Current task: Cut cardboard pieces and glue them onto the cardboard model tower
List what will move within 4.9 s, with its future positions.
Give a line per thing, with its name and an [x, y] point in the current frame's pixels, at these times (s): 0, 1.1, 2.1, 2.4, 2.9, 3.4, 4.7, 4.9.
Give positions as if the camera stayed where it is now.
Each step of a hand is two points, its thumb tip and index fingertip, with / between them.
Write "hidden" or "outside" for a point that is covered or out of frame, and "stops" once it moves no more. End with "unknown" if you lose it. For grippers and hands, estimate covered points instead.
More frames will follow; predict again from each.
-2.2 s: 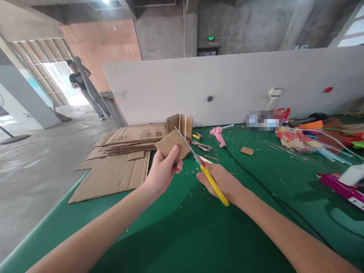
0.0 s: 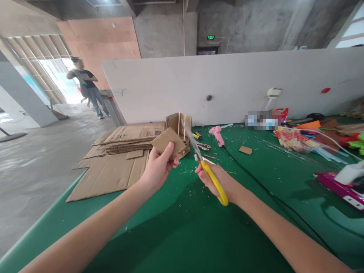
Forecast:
small square cardboard piece: [169, 143] [180, 153] [187, 173] [181, 158] [181, 156] [182, 158] [183, 181] [183, 181]
scissors with yellow and red handles: hidden [205, 161] [216, 150] [209, 157] [204, 163] [204, 165] [244, 160] [245, 160]
left hand: [177, 143]/[174, 145] [186, 158]/[181, 150] [186, 176]/[188, 157] [184, 159]/[182, 158] [184, 157]/[182, 154] [184, 157]/[184, 155] [169, 124]/[169, 120] [173, 127]/[173, 127]

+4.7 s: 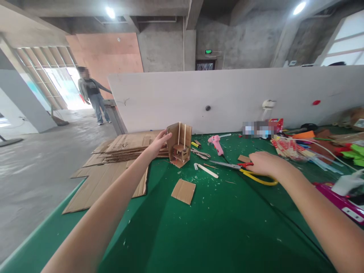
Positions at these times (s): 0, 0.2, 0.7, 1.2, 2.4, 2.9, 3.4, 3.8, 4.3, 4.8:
left hand: [171, 134]/[170, 129] [175, 137]/[174, 136] [174, 144]/[172, 138] [173, 142]/[179, 125] stops
right hand: [245, 166]/[250, 167] [212, 159]/[215, 155] [184, 153]/[184, 145] [185, 154]/[184, 145] [185, 157]/[185, 150] [185, 156]/[184, 147] [184, 156]/[183, 147] [184, 158]/[184, 147] [185, 155]/[186, 148] [187, 155]/[186, 143]

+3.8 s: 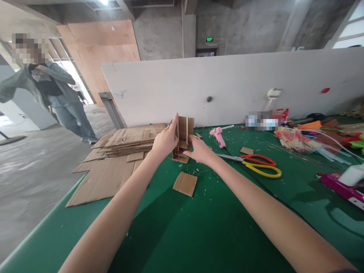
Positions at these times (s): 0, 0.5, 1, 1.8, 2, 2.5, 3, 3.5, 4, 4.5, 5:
left hand: [173, 137]/[176, 114] [172, 137]/[175, 114] [173, 137]/[176, 115] [175, 137]/[176, 116] [175, 135]/[177, 116] [175, 134]/[176, 116] [177, 136]/[177, 116] [177, 137]/[178, 116] [174, 137]/[174, 111] [175, 135]/[179, 116] [180, 128]/[173, 118]
right hand: [184, 152]/[185, 140] [186, 149]/[186, 141] [188, 148]/[186, 136] [184, 139]/[183, 139] [184, 137]/[184, 138] [185, 133]/[184, 133] [186, 130]/[185, 130] [186, 126]/[185, 126] [187, 133]/[191, 115] [189, 136]/[189, 121] [191, 136]/[190, 125]

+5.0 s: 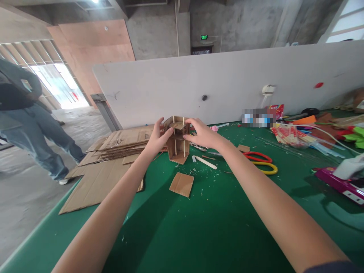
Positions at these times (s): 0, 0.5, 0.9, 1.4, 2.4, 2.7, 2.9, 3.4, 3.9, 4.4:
cardboard model tower: [178, 140] [178, 140] [179, 140] [176, 139] [178, 140] [178, 139] [178, 140] [171, 135] [174, 137] [175, 140]
pink hot glue gun: [214, 129] [214, 129] [214, 129] [214, 129] [216, 123] [233, 114] [223, 117] [201, 135] [200, 144] [198, 149]
left hand: [173, 128]/[167, 119] [178, 132]/[177, 124] [177, 138]/[175, 125] [173, 136]/[170, 127] [175, 137]/[174, 126] [175, 138]/[174, 127] [175, 138]/[173, 127] [168, 130]/[164, 122] [174, 132]/[167, 125] [177, 137]/[172, 128]
right hand: [185, 136]/[184, 124] [185, 136]/[184, 127] [188, 136]/[188, 122] [215, 136]/[219, 134] [213, 127]/[214, 129] [223, 117]/[223, 117] [217, 121]/[219, 122] [202, 142]/[206, 143] [201, 151]/[202, 153] [198, 155]/[200, 156]

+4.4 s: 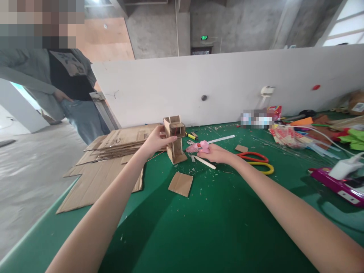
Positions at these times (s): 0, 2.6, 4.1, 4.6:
pink hot glue gun: [199, 148] [202, 153] [200, 154] [200, 156]
left hand: [177, 136]/[172, 128] [175, 140]/[175, 130] [169, 140]/[172, 133] [170, 141]/[175, 133]
right hand: [198, 154]/[199, 156] [200, 161]/[189, 156] stops

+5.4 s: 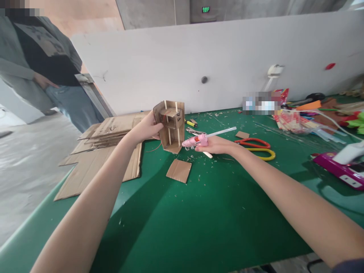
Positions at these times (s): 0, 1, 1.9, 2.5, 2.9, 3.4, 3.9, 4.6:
left hand: [164, 129]/[167, 110] [166, 125]/[166, 108] [176, 125]/[169, 109] [176, 125]/[169, 108] [176, 125]/[169, 103] [178, 125]/[175, 100] [179, 125]/[176, 99] [174, 126]/[174, 100]
right hand: [196, 150]/[186, 144] [194, 150]/[186, 144] [194, 147]/[192, 144] [194, 148]/[196, 148] [193, 147]/[195, 148] [193, 147]/[198, 149] [193, 147]/[196, 148] [196, 143]/[195, 143]

